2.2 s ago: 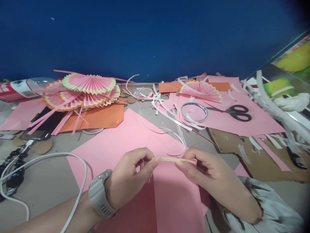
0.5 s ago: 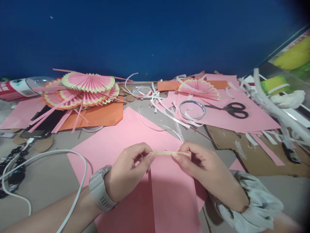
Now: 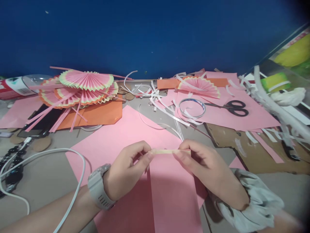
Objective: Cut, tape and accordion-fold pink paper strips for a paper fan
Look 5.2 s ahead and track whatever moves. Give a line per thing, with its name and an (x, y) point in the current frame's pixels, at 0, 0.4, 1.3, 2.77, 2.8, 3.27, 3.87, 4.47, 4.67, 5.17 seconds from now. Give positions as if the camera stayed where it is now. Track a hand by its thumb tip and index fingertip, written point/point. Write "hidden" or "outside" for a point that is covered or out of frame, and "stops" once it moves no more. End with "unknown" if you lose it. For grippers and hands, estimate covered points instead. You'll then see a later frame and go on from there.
pink paper strip with yellow edges: (172, 191) (172, 187) (183, 178) (170, 130) (169, 131) (169, 129) (171, 117) (164, 114) (182, 98) (189, 88)
left hand: (154, 151)/(151, 162) (151, 150)/(145, 163) (149, 138)/(144, 151) (143, 104)/(142, 114) (143, 104)/(142, 114) (143, 102)/(142, 111) (146, 91)/(145, 99) unknown
right hand: (176, 150)/(187, 163) (178, 143)/(186, 156) (180, 138)/(181, 143) (176, 128)/(187, 135) (176, 128)/(186, 135) (179, 127)/(185, 135) (188, 117)/(187, 127) (182, 123)/(187, 130) (189, 117)/(191, 124) (189, 116)/(191, 121)

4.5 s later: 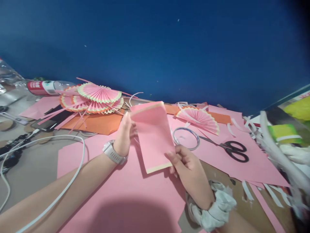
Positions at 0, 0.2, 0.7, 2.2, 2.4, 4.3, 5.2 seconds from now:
pink paper strip with yellow edges: (153, 137) (172, 127) (180, 119) (155, 137) (157, 141) (183, 204) (178, 195)
right hand: (167, 151)/(171, 160) (175, 147)/(177, 154) (175, 146)/(176, 152) (167, 153)/(172, 168) (170, 154)/(173, 170) (204, 175)/(183, 170) (186, 173)/(176, 170)

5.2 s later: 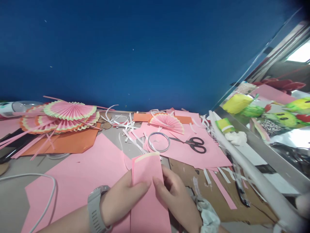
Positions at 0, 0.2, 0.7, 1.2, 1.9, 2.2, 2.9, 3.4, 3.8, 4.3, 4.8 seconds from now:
pink paper strip with yellow edges: (149, 197) (149, 195) (141, 181) (152, 178) (166, 172) (163, 179) (159, 192) (145, 165) (136, 173) (134, 174) (134, 178)
left hand: (152, 179)/(158, 168) (154, 173)/(161, 172) (139, 163)/(145, 163) unknown
right hand: (155, 174)/(148, 174) (156, 177)/(155, 182) (152, 181)/(160, 185) (157, 220)/(151, 210) (176, 172)/(166, 169) (175, 172)/(164, 165) (169, 179)/(158, 176) (151, 180)/(148, 164) (145, 189)/(141, 189) (149, 187)/(140, 167) unknown

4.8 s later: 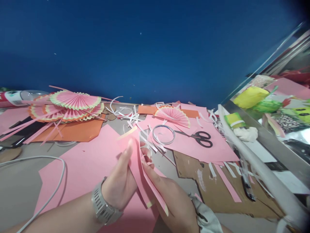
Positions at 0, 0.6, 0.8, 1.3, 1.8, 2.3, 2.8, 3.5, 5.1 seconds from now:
pink paper strip with yellow edges: (139, 167) (146, 164) (141, 168) (135, 160) (144, 197) (147, 198) (146, 204) (152, 209) (165, 202)
left hand: (135, 144)/(144, 148) (148, 157)/(155, 151) (140, 150)/(149, 143) (141, 142)/(141, 140) (164, 186)/(168, 186) (166, 219)/(159, 226) (172, 192)/(161, 207) (170, 186)/(169, 194) (161, 176)/(164, 188)

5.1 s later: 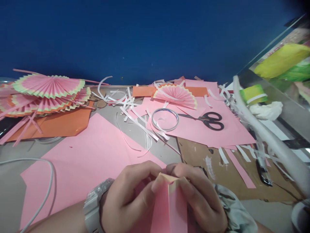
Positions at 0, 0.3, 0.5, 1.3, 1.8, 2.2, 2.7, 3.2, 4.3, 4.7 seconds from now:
pink paper strip with yellow edges: (170, 210) (164, 207) (166, 207) (170, 212) (172, 212) (165, 219) (165, 216) (169, 214) (167, 217) (167, 218)
left hand: (163, 176)/(166, 190) (159, 178)/(156, 184) (159, 180)/(157, 184) (162, 174)/(158, 183) (163, 175)/(160, 182) (164, 182)/(162, 192) (164, 184)/(160, 192) (164, 175)/(159, 183) (161, 177)/(160, 187) (161, 178)/(157, 187)
right hand: (179, 177)/(177, 199) (177, 194)/(173, 193) (177, 203)/(170, 192) (166, 169)/(179, 187) (167, 166)/(176, 185) (169, 183)/(181, 201) (170, 184)/(175, 197) (166, 170)/(177, 185) (164, 166)/(177, 180) (163, 165)/(176, 178)

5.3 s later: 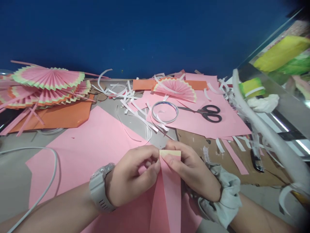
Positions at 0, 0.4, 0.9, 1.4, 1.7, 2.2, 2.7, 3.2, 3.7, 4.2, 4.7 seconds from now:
pink paper strip with yellow edges: (168, 198) (166, 198) (164, 198) (159, 196) (159, 196) (160, 199) (163, 199) (158, 196) (158, 195) (157, 201) (157, 201)
left hand: (160, 163)/(159, 171) (159, 162)/(155, 171) (161, 158)/(153, 168) (156, 149)/(144, 164) (155, 152)/(143, 168) (157, 159)/(149, 174) (155, 149)/(141, 166) (154, 145)/(143, 161) (156, 149)/(148, 165) (166, 167)/(150, 178) (169, 169)/(150, 180)
right hand: (162, 153)/(175, 163) (160, 154)/(174, 163) (162, 155)/(170, 165) (166, 147)/(177, 163) (168, 150)/(178, 166) (169, 156)/(174, 171) (164, 149)/(178, 164) (162, 147)/(174, 161) (159, 150)/(171, 164) (163, 149)/(171, 163) (170, 147)/(172, 161)

